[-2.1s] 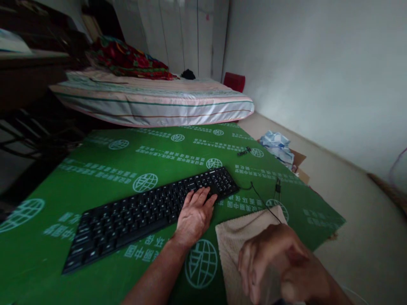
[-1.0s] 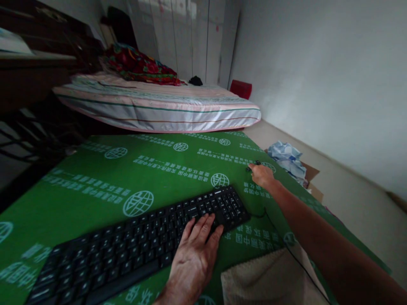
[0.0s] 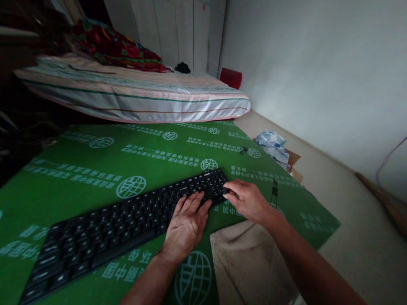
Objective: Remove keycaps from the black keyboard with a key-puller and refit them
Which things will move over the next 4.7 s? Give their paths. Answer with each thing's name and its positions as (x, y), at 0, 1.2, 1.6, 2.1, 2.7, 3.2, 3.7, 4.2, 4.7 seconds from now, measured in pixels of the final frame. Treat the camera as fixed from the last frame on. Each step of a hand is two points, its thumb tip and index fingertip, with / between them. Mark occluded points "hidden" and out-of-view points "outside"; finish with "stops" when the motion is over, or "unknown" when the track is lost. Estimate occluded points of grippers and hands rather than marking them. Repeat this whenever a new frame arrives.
black keycap: (226, 190) (215, 201) (215, 202) (215, 200) (214, 202) (216, 203) (231, 196) (227, 197) (225, 196)
left hand: (205, 213)/(211, 202) (211, 210)/(212, 199) (215, 209)/(215, 203) (217, 203)/(215, 201) (214, 205)/(213, 203) (209, 208)/(210, 205) (202, 212)/(206, 209) (202, 216)/(207, 213) (203, 216)/(208, 212)
right hand: (226, 194)/(221, 190) (215, 205)/(214, 201) (215, 206)/(213, 200) (215, 206)/(213, 203) (215, 208)/(213, 205) (220, 206)/(217, 200) (231, 200)/(230, 194) (229, 200)/(224, 196) (228, 199)/(222, 197)

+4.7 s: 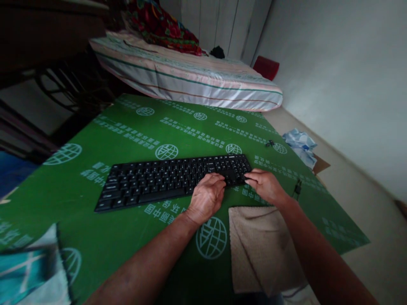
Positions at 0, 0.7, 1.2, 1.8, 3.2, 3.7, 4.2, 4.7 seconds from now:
left hand: (224, 188)/(228, 186) (225, 189)/(229, 186) (225, 189)/(229, 186) (225, 190)/(230, 185) (240, 181)/(241, 179) stops
right hand: (246, 181)/(241, 179) (248, 180)/(243, 178) (246, 182)/(245, 184) (246, 182)/(248, 184) (246, 182)/(245, 181) (249, 179)/(245, 180) (249, 177)/(247, 179) (249, 177)/(247, 177)

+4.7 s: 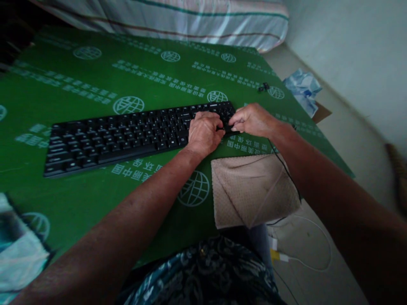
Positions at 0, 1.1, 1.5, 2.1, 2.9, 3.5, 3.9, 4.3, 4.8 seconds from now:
left hand: (222, 132)/(222, 130) (223, 129)/(222, 131) (224, 128)/(222, 131) (223, 128)/(220, 131) (223, 130)/(221, 132) (223, 133)/(222, 133) (222, 133)/(225, 132) (221, 140)/(224, 139) (217, 140)/(220, 128)
right hand: (231, 129)/(228, 130) (234, 131)/(230, 129) (233, 129)/(229, 128) (232, 129)/(230, 128) (233, 130)/(230, 129) (232, 131)/(232, 134) (231, 136)/(235, 136) (235, 135)/(233, 138) (237, 135)/(234, 133)

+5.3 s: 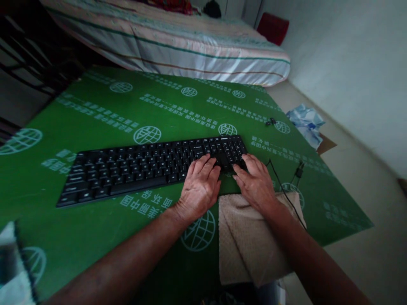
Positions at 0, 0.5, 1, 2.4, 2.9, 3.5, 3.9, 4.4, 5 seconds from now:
black keycap: (268, 124) (268, 124) (268, 124) (268, 124) (268, 124) (268, 124) (268, 124) (262, 125) (251, 140)
left hand: (219, 180)/(221, 169) (217, 179)/(218, 169) (217, 178)/(218, 168) (224, 172)/(226, 161) (225, 167)/(229, 158) (226, 167)/(228, 158) (225, 167)/(228, 158) (225, 167)/(227, 160) (226, 165)/(229, 157)
right hand: (236, 176)/(233, 167) (234, 175)/(233, 165) (255, 168)/(249, 155) (256, 170)/(247, 159) (251, 171)/(242, 162) (276, 139)/(271, 138) (265, 128)/(264, 125) (261, 126)/(261, 126) (247, 145)/(248, 142)

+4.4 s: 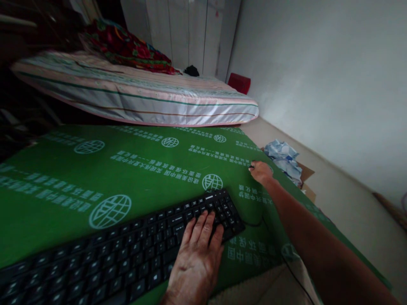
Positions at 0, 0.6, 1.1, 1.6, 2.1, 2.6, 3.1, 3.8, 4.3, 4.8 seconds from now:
black keycap: (251, 169) (245, 202) (240, 276) (240, 273) (239, 236) (238, 234) (237, 233) (239, 231) stops
left hand: (220, 244)/(222, 229) (222, 245)/(224, 230) (245, 282)/(245, 281) (246, 279)/(249, 275) (249, 283)/(250, 272) (248, 282)/(249, 272) (248, 282)/(250, 272) (234, 250)/(236, 232) (232, 248)/(237, 232) (232, 248)/(239, 231)
right hand: (250, 170)/(250, 169) (242, 208)/(242, 201) (237, 279)/(237, 275) (245, 271)/(239, 277) (243, 236)/(236, 231) (243, 235)/(236, 229) (242, 235)/(236, 228) (243, 233)/(236, 228) (244, 233)/(236, 227) (245, 234)/(237, 224)

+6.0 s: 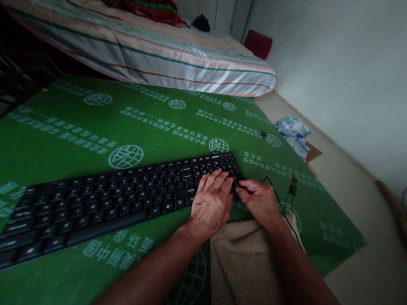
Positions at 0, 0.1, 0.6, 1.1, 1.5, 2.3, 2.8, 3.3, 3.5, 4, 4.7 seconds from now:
left hand: (230, 193)/(233, 181) (229, 192)/(230, 178) (224, 188)/(227, 172) (223, 190)/(227, 173) (233, 199)/(239, 184) stops

